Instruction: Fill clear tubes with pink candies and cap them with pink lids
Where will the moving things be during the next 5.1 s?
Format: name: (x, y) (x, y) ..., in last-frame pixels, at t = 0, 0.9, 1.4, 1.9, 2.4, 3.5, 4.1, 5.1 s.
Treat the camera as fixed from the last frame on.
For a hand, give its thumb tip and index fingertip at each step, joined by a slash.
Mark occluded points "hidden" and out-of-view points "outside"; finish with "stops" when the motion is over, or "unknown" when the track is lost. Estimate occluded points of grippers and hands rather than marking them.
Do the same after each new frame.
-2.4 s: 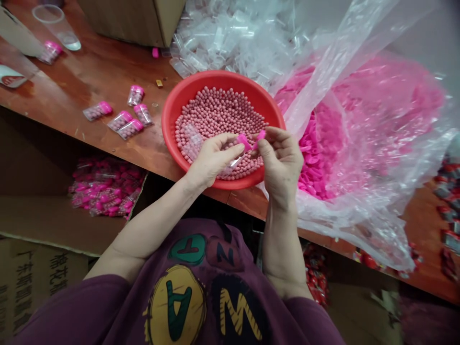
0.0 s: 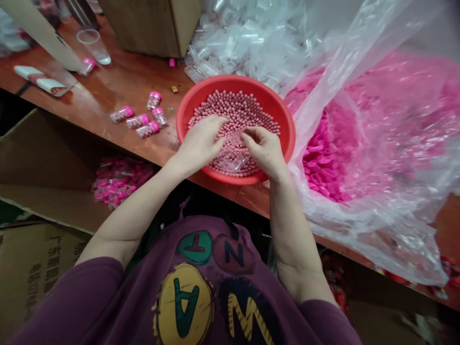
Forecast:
clear candy tube: hidden hidden (246, 140) (240, 143) (242, 152) (249, 146) stops
pink lid: hidden hidden hidden hidden hidden (346, 154) (256, 135) (256, 137)
right hand: (240, 134)/(237, 132) (284, 138)/(278, 128) (257, 148)/(252, 126) (242, 151)/(247, 143) (264, 141)/(262, 137) (350, 147)/(346, 147) (262, 144)/(259, 136) (260, 140)/(257, 134)

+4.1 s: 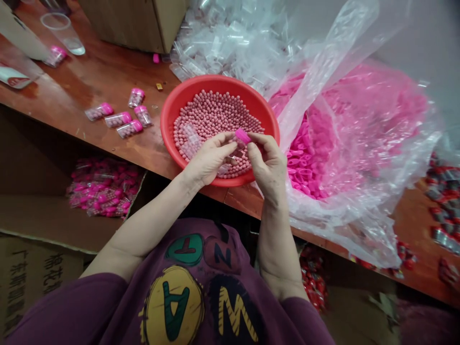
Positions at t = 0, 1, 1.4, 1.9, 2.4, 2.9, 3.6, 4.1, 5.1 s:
clear candy tube: (236, 147) (237, 146) (231, 146) (234, 150) (234, 147) (235, 149) (236, 152) (230, 146) (110, 136)
pink lid: (243, 136) (242, 138) (236, 140) (241, 142) (239, 138) (240, 140) (239, 145) (236, 141) (112, 127)
left hand: (240, 143)/(243, 137) (242, 143)/(245, 140) (236, 141)/(240, 138) (244, 140)/(243, 139) (241, 141)/(241, 138) (241, 142)/(241, 137) (245, 144)/(236, 137) (241, 140)/(240, 134) (191, 124)/(196, 131)
right hand: (248, 144)/(245, 136) (247, 141)/(244, 135) (241, 143)/(232, 137) (254, 146)/(268, 128) (227, 155)/(240, 130) (229, 152)/(244, 129) (227, 155)/(239, 135) (222, 156)/(233, 133) (206, 138)/(211, 143)

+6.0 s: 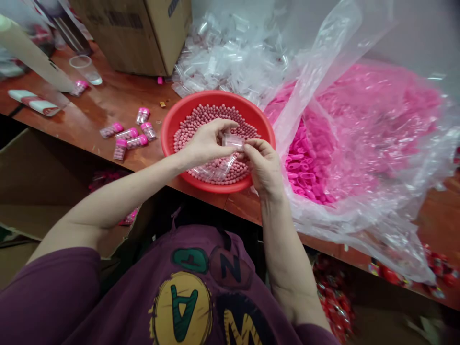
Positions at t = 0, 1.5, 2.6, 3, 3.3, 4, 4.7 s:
clear candy tube: (233, 142) (220, 146) (210, 143) (221, 150) (218, 151) (218, 149) (216, 147)
pink lid: hidden hidden (225, 153) (228, 138) (225, 144) (223, 143) (226, 135)
left hand: (233, 151)/(239, 130) (223, 144)/(228, 139) (221, 148)/(217, 137) (222, 152)/(225, 146) (223, 147)/(226, 148) (222, 142)/(226, 143) (211, 135)/(220, 137)
right hand: (241, 144)/(247, 143) (289, 168)/(300, 175) (225, 159)/(219, 147) (231, 141)/(226, 134) (227, 146)/(220, 141) (229, 143)/(219, 138) (234, 136)/(227, 130)

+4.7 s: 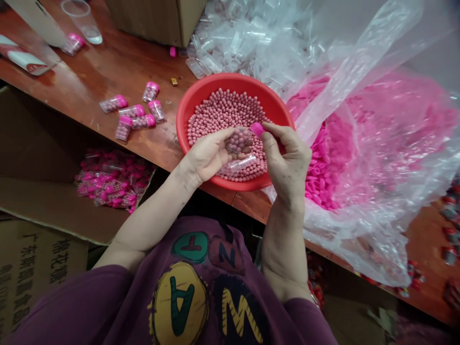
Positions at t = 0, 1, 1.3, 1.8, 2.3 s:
pink lid: (257, 129) (252, 133) (250, 133) (245, 134) (249, 135)
left hand: (236, 126)/(247, 130) (255, 136)/(251, 139) (254, 137)/(252, 140) (251, 130)/(248, 140) (256, 135)/(248, 142)
right hand: (265, 132)/(260, 124) (260, 134)/(253, 129) (258, 135)/(251, 130) (252, 144)/(240, 133) (241, 151)/(245, 131)

